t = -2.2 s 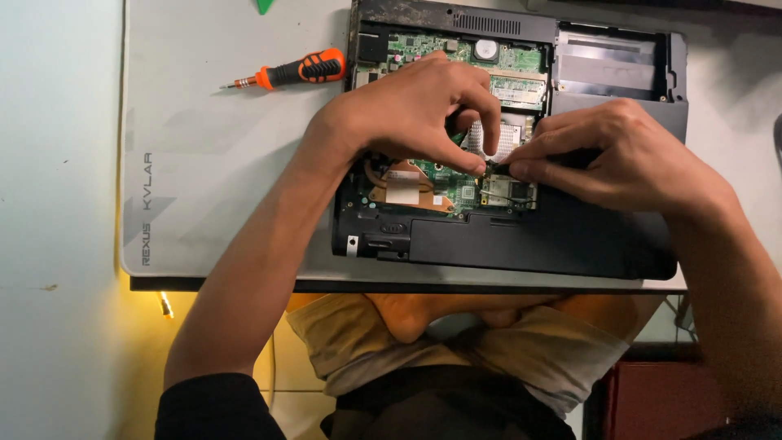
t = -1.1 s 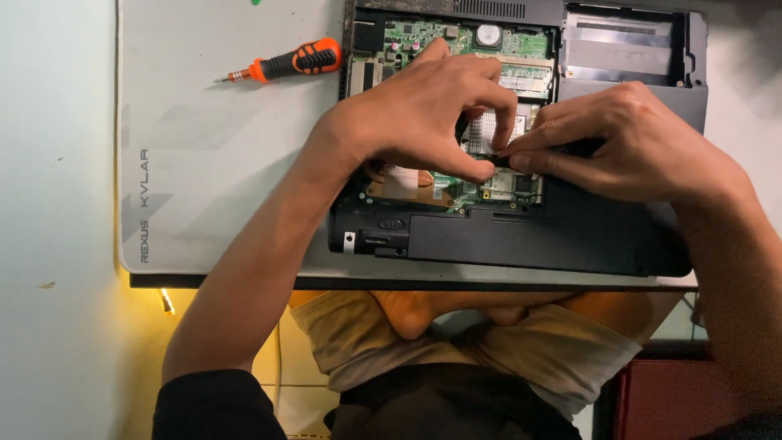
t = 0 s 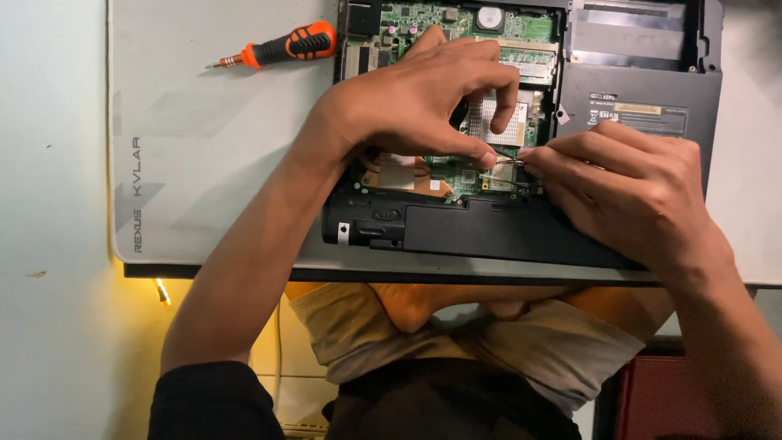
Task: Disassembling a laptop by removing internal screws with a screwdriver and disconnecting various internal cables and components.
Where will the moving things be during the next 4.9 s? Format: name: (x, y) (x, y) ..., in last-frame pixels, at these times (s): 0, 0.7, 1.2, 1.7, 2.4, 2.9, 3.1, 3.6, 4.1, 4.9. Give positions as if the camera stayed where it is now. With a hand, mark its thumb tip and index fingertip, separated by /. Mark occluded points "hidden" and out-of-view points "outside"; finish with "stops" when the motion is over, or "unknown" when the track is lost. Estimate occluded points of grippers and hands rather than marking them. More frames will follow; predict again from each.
left hand: (495, 170)/(491, 131) (493, 167)/(488, 127) (493, 171)/(485, 123) (490, 169)/(489, 124) (470, 174)/(468, 153) (470, 168)/(475, 157) (473, 174)/(467, 159) (469, 178)/(464, 166) (476, 178)/(469, 165) (478, 170)/(467, 163)
right hand: (540, 158)/(529, 160) (530, 159)/(528, 156) (537, 157)/(529, 163) (530, 162)/(521, 164) stops

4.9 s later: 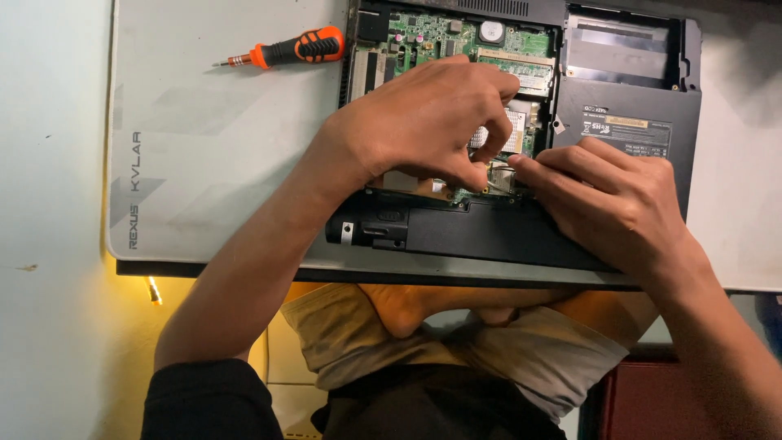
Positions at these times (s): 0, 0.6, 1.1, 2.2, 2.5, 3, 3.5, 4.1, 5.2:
right hand: (529, 169)/(518, 169) (532, 169)/(517, 171) (532, 169)/(506, 163) (541, 177)/(508, 165) (534, 180)/(507, 168) (532, 166)/(529, 154) (500, 167)/(499, 167) (501, 162)/(495, 167) (501, 157)/(496, 170)

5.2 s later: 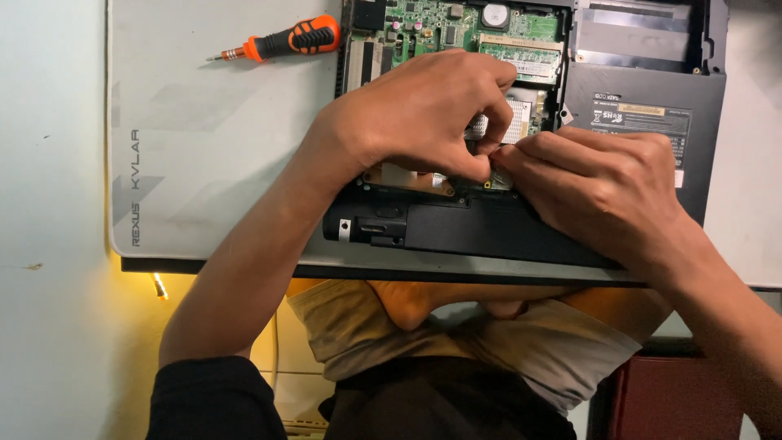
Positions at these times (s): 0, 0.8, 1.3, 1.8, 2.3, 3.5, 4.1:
right hand: (504, 148)/(499, 163) (529, 142)/(536, 122) (525, 155)/(508, 170) (527, 151)/(509, 171) (517, 160)/(508, 172) (523, 156)/(504, 166) (532, 173)/(498, 162)

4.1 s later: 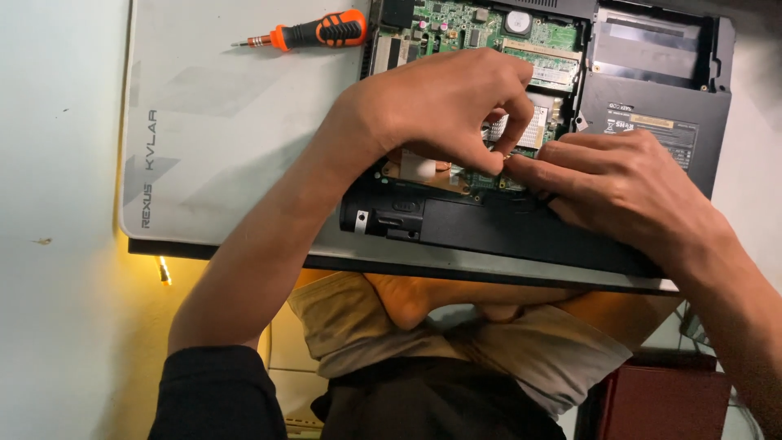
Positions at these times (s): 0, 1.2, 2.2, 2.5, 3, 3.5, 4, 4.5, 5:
thin black antenna cable: hidden (561, 151) (575, 150) (573, 133) (580, 119) (570, 138) (553, 164) stops
left hand: (493, 159)/(493, 155) (498, 163)/(497, 141) (542, 154)/(525, 138) (548, 157)/(538, 140) (549, 154)/(538, 140) (552, 120)/(534, 109) (500, 144)/(481, 149) (516, 186)/(488, 179) (524, 171)/(496, 169)
right hand: (545, 177)/(513, 165) (562, 146)/(563, 149) (571, 154)/(574, 153) (562, 135)/(570, 127) (585, 124)/(588, 120) (573, 140)/(571, 138) (558, 176)/(543, 161) (555, 161)/(553, 149) (557, 168)/(551, 151)

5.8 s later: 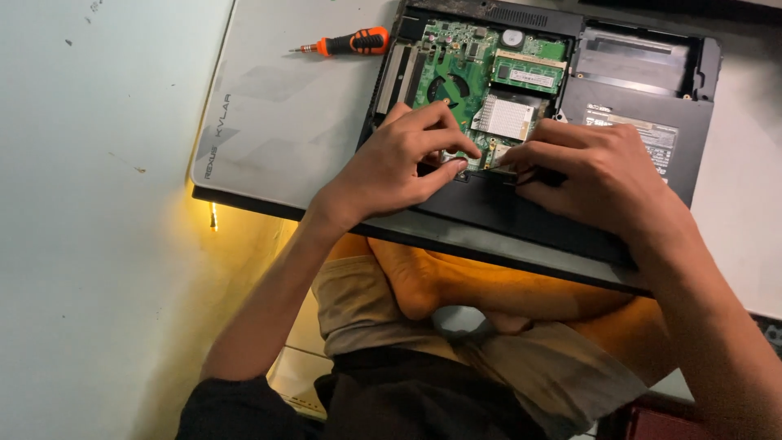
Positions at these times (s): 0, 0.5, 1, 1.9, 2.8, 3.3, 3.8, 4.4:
thin gray antenna cable: hidden hidden (511, 158) (514, 173) (516, 173) (521, 172) (514, 175) (516, 182)
left hand: (463, 165)/(474, 157) (466, 169)/(468, 155) (464, 168)/(475, 155) (466, 175)/(475, 161) (466, 174)/(474, 163) (468, 180)/(477, 160) (469, 162)/(464, 167) (464, 177)/(489, 168)
right hand: (523, 161)/(506, 165) (533, 156)/(508, 159) (538, 155)/(511, 156) (503, 169)/(493, 164) (515, 173)/(510, 164) (513, 165)/(509, 165) (513, 174)/(513, 166) (514, 181)/(506, 170)

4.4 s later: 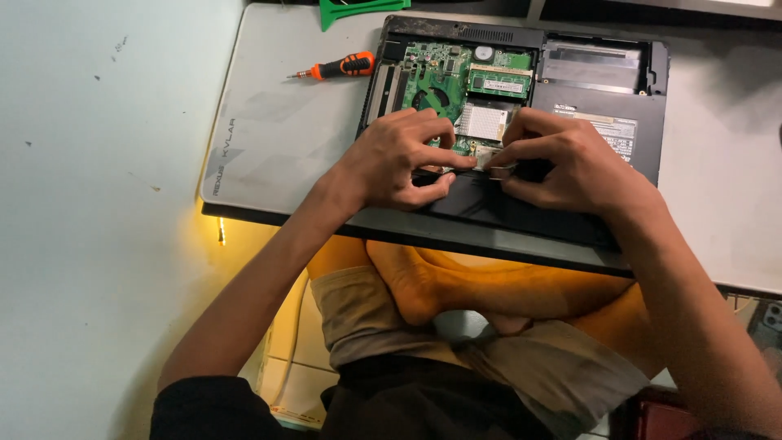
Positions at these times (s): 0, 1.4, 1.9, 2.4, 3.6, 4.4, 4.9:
thin black antenna cable: (505, 169) (502, 166) (503, 171) (507, 177) (519, 179) (554, 103) (534, 111)
thin gray antenna cable: (499, 177) (499, 179) (501, 180) (504, 187) (519, 191) (562, 96) (549, 108)
left hand: (451, 176)/(472, 166) (450, 188)/(462, 173) (457, 186)/(457, 164) (457, 188)/(465, 168) (472, 195)/(465, 166) (473, 185)/(469, 126) (471, 187)/(455, 142)
right hand: (496, 177)/(488, 167) (496, 178)/(493, 166) (504, 174)/(492, 171) (513, 185)/(503, 180) (533, 185)/(512, 177) (557, 116)/(554, 91) (545, 126)/(539, 111)

